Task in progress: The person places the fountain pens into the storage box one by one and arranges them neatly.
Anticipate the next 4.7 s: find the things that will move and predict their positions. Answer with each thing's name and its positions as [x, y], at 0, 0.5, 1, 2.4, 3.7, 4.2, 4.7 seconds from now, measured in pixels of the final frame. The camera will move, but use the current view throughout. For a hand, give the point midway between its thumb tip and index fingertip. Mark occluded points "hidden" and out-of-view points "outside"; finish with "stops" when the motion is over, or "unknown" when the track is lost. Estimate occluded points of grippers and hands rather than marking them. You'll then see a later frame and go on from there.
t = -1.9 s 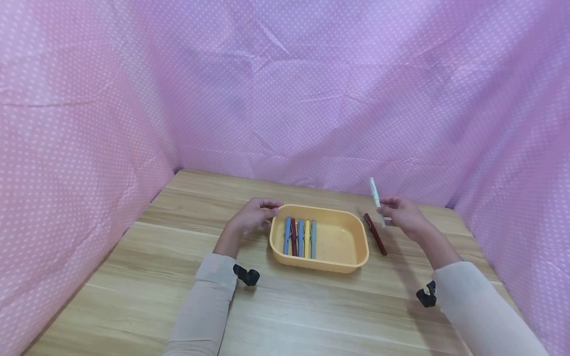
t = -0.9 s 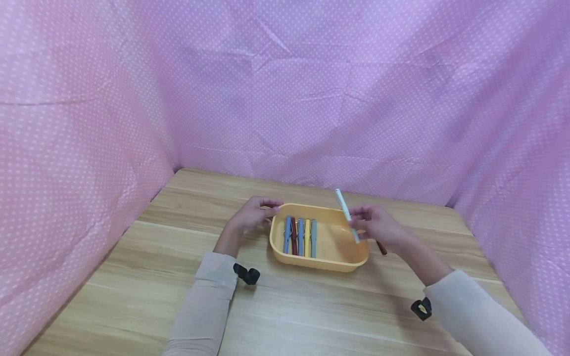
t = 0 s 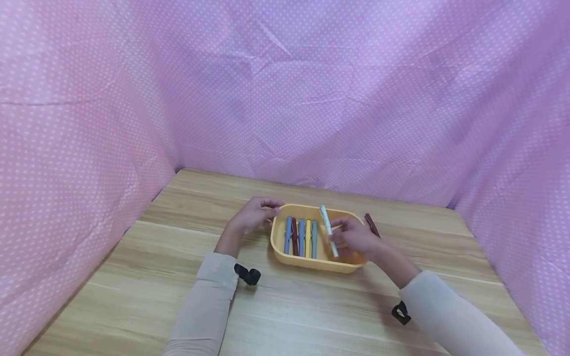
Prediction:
pale mint-white fountain pen: [330, 231] [325, 236] [323, 240] [321, 246] stops
right hand: [329, 236] [323, 243] [321, 247] [332, 234] [381, 223] [383, 239] [377, 240]

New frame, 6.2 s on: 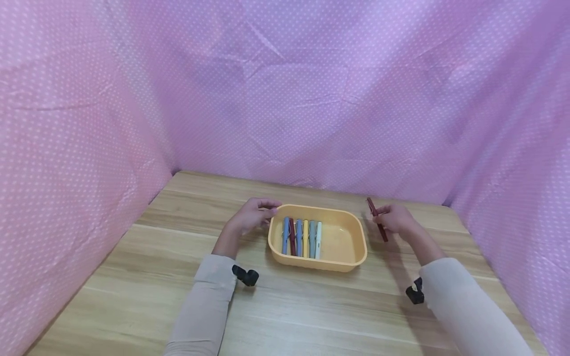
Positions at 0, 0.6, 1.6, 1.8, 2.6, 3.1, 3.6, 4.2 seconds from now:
dark red fountain pen: [378, 220] [376, 213] [354, 231] [349, 234] [331, 240] [329, 245] [327, 247] [327, 252]
left hand: [276, 210] [278, 214] [277, 223] [277, 221] [275, 213] [275, 213] [276, 215] [275, 220]
right hand: [374, 220] [371, 213] [349, 231] [344, 234] [327, 240] [324, 249] [323, 252] [324, 255]

